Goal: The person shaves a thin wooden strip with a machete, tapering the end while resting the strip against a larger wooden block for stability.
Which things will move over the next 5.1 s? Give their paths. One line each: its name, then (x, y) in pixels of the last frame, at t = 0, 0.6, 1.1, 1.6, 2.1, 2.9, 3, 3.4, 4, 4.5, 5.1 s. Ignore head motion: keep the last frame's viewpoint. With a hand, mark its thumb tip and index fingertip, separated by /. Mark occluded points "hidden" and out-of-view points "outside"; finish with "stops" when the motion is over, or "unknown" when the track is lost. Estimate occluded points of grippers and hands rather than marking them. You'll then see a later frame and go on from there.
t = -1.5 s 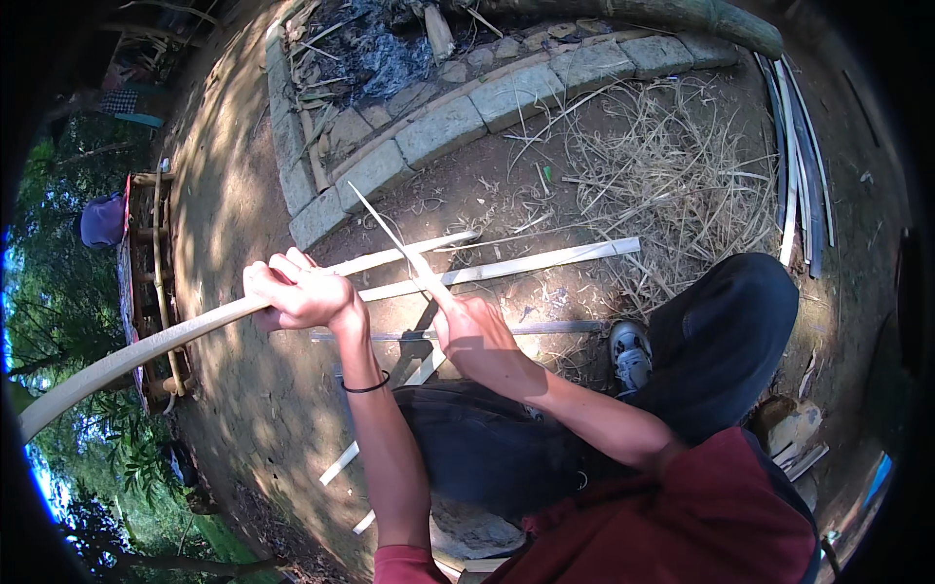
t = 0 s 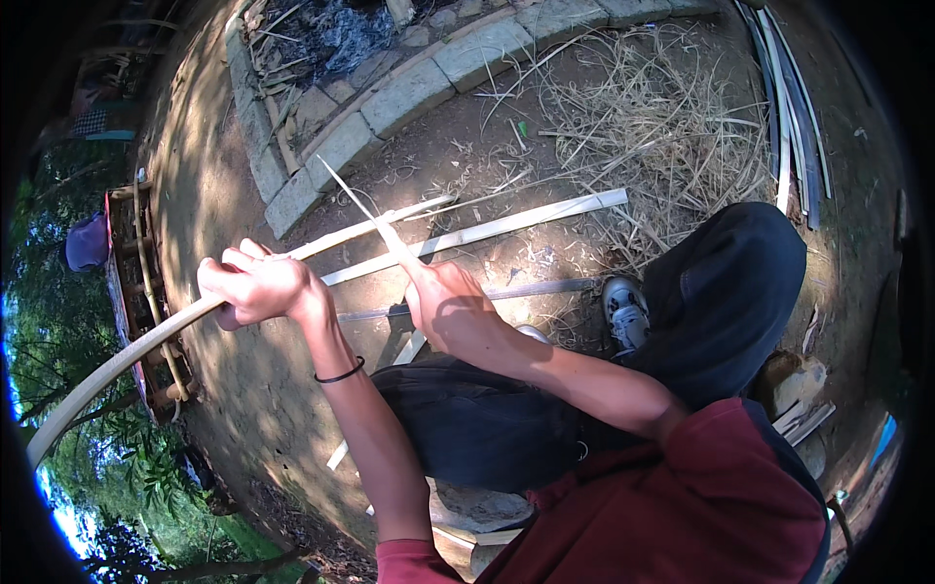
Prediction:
long bamboo strip: (299, 254) (301, 254) (297, 258) (305, 252) (307, 250) (311, 245) (310, 250) (229, 286) (237, 279) stops
machete with reddish handle: (384, 229) (389, 230) (398, 229) (387, 232) (424, 224) (440, 216) (431, 219) (437, 215) (439, 214) (458, 210) (462, 219)
left hand: (205, 256)/(219, 256) (204, 256)/(225, 269) (202, 261)/(216, 261) (208, 255)/(229, 266) (213, 252)/(235, 276) (210, 246)/(236, 273) (215, 254)/(242, 281) (228, 247)/(258, 274) (236, 235)/(266, 265) (236, 236)/(263, 257) (231, 241)/(258, 262)
right hand: (412, 295)/(400, 262) (426, 292)/(409, 257) (428, 284)/(415, 260) (441, 282)/(421, 243) (457, 275)/(435, 225) (465, 256)/(448, 208) (454, 262)/(435, 214) (463, 260)/(442, 211) (472, 256)/(455, 210) (480, 250)/(466, 208) (486, 264)/(473, 221)

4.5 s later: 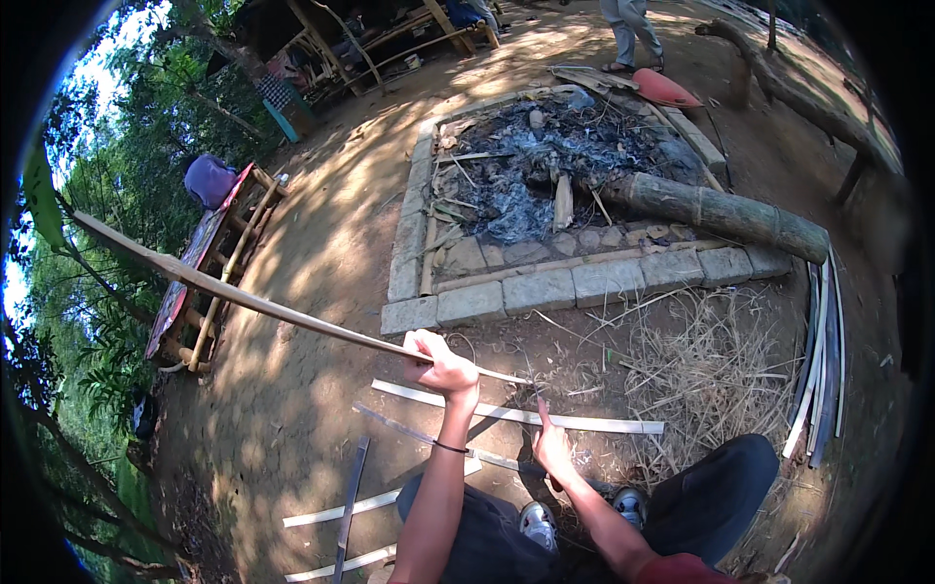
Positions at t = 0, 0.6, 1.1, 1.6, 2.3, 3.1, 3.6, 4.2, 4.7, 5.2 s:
long bamboo strip: (402, 350) (400, 348) (383, 355) (379, 347) (375, 342) (391, 355) (400, 350) (405, 354) (393, 361) (379, 360)
machete with reddish handle: (539, 397) (537, 405) (545, 415) (546, 418) (505, 393) (497, 383) (517, 382) (511, 379) (518, 389) (515, 390)
left hand: (423, 329)/(431, 354) (417, 328)/(425, 354) (406, 327)/(412, 357) (401, 324)/(408, 350) (401, 324)/(400, 345) (415, 331)/(415, 356) (426, 330)/(425, 357) (434, 334)/(431, 358) (409, 339)/(414, 351) (404, 335)/(404, 357)
right hand: (540, 432)/(546, 398) (537, 444)/(544, 409) (541, 446)/(551, 415) (543, 450)/(550, 420) (512, 436)/(519, 399) (505, 431)/(510, 393) (520, 421)/(525, 382) (518, 431)/(523, 392) (518, 435)/(519, 422) (512, 432)/(514, 422)

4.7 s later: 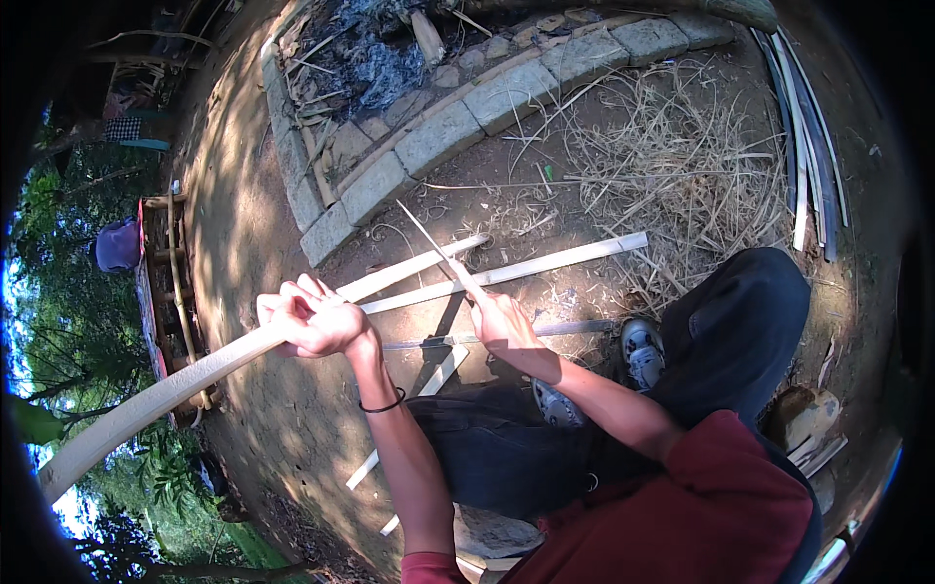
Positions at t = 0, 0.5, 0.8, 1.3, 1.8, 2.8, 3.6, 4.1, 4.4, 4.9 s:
long bamboo strip: (270, 336) (262, 342) (258, 342) (261, 340) (264, 343) (257, 330) (267, 330) (265, 326) (269, 315) (273, 317)
machete with reddish handle: (450, 263) (450, 263) (406, 280) (402, 281) (406, 281) (404, 268) (456, 257) (467, 255) (417, 257) (435, 259)
left hand: (270, 303)/(287, 309) (269, 298)/(285, 318) (280, 297)/(278, 315) (260, 292)/(282, 299) (256, 295)/(283, 309) (267, 277)/(278, 298) (274, 275)/(291, 299) (277, 272)/(283, 294) (278, 264)/(283, 285) (277, 268)/(290, 288)
right hand: (475, 315)/(471, 298) (468, 313)/(466, 298) (447, 341)/(443, 321) (444, 339)/(435, 305) (450, 337)/(444, 313) (443, 334)/(433, 300) (478, 305)/(465, 261) (480, 303)/(470, 262) (449, 324)/(439, 284) (461, 308)/(446, 254)

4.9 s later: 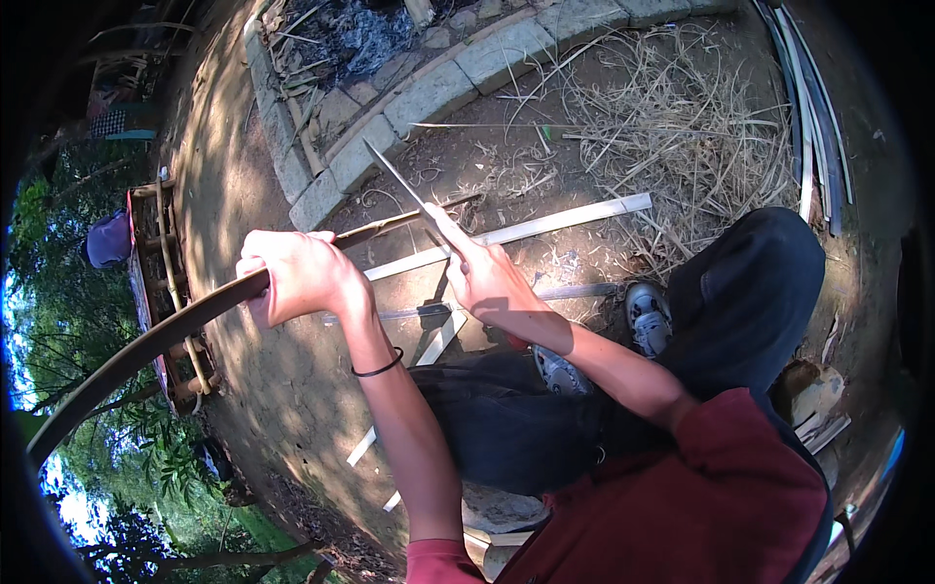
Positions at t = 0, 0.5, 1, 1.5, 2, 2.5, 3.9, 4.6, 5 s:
long bamboo strip: (251, 285) (250, 291) (247, 294) (248, 293) (253, 295) (249, 295) (254, 255) (244, 251) (260, 231)
machete with reddish handle: (430, 216) (423, 213) (421, 213) (427, 212) (430, 213) (444, 216) (468, 216) (488, 225) (487, 224)
left hand: (255, 231)/(269, 252) (258, 240)/(265, 259) (258, 245)/(263, 263) (257, 240)/(267, 263) (268, 240)/(281, 263) (260, 249)/(266, 267) (242, 220)/(283, 229) (245, 208)/(284, 217) (257, 183)/(294, 199)
right hand: (459, 269)/(442, 211) (459, 264)/(440, 213) (458, 266)/(437, 210) (463, 263)/(440, 208) (462, 261)/(442, 208) (469, 265)/(451, 211) (489, 259)/(476, 213) (506, 260)/(495, 219) (506, 256)/(495, 214)

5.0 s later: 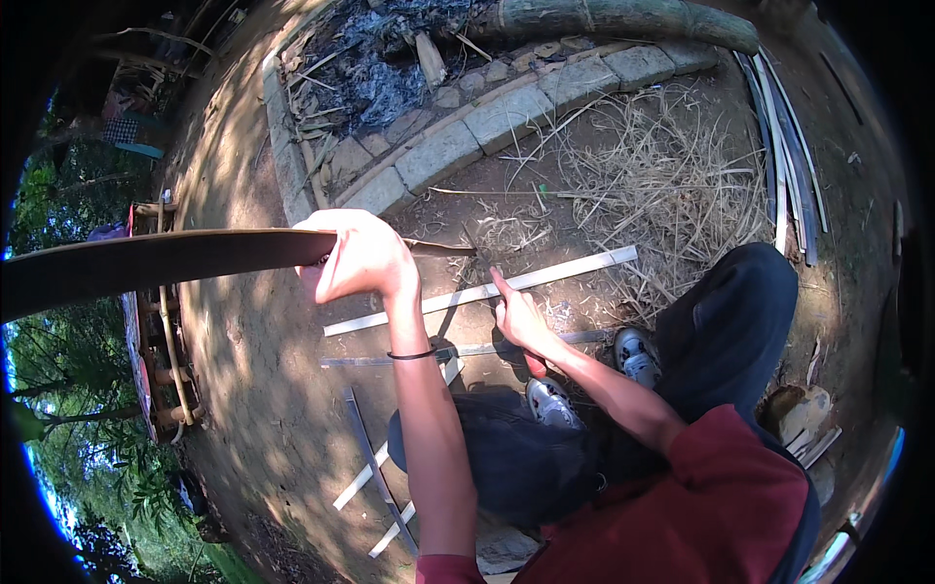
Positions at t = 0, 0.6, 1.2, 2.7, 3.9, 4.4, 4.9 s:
long bamboo strip: (307, 247) (323, 225) (317, 213) (280, 269) (285, 278) (286, 274) (279, 281)
machete with reddish handle: (492, 272) (487, 258) (503, 266) (442, 256) (447, 252) (450, 250) (457, 268)
left hand: (311, 203)/(341, 223) (302, 208)/(327, 222) (309, 199)/(335, 217) (307, 218)/(311, 249) (306, 230)/(313, 256) (306, 232)/(313, 259) (308, 239)/(316, 257)
right hand: (508, 302)/(500, 263) (494, 303)/(487, 261) (510, 308)/(507, 271) (471, 303)/(462, 255) (468, 299)/(457, 256) (472, 297)/(465, 254) (485, 311)/(475, 269)

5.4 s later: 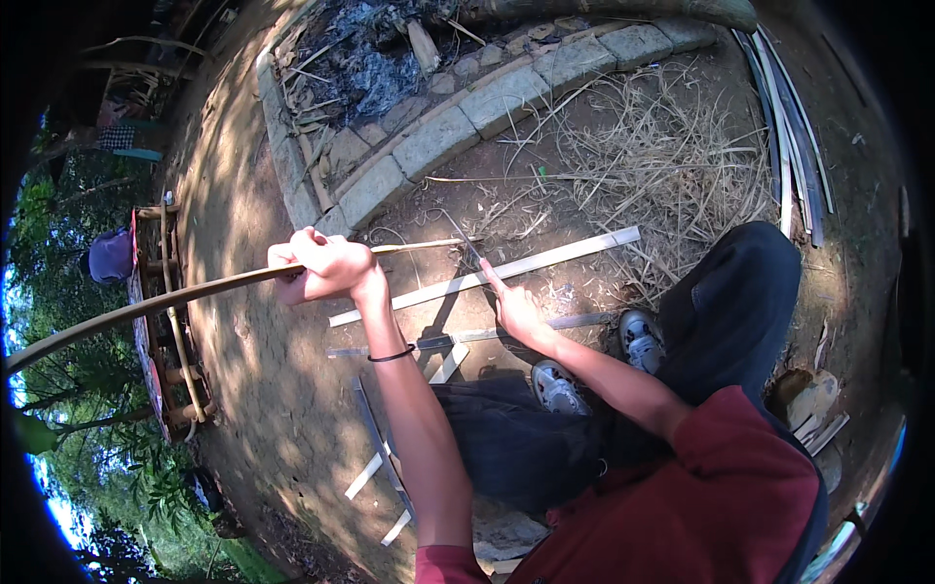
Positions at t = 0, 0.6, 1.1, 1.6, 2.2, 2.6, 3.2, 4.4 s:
long bamboo strip: (278, 272) (271, 298) (274, 327) (267, 332) (276, 327) (285, 316) stops
machete with reddish handle: (481, 261) (461, 254) (453, 252) (423, 260) (408, 270) (441, 253) (438, 253) (449, 251)
left hand: (299, 232)/(309, 249) (287, 259)/(293, 286) (292, 290)/(297, 308) (293, 296)/(291, 309) (295, 290)/(296, 305) (307, 279)/(302, 296) (302, 274)/(307, 292) (304, 272)/(304, 289)
right hand: (505, 299)/(495, 260) (484, 297)/(469, 255) (473, 297)/(461, 256) (456, 315)/(449, 285) (444, 326)/(437, 303) (461, 311)/(457, 290) (472, 301)/(459, 259) (480, 287)/(464, 247)

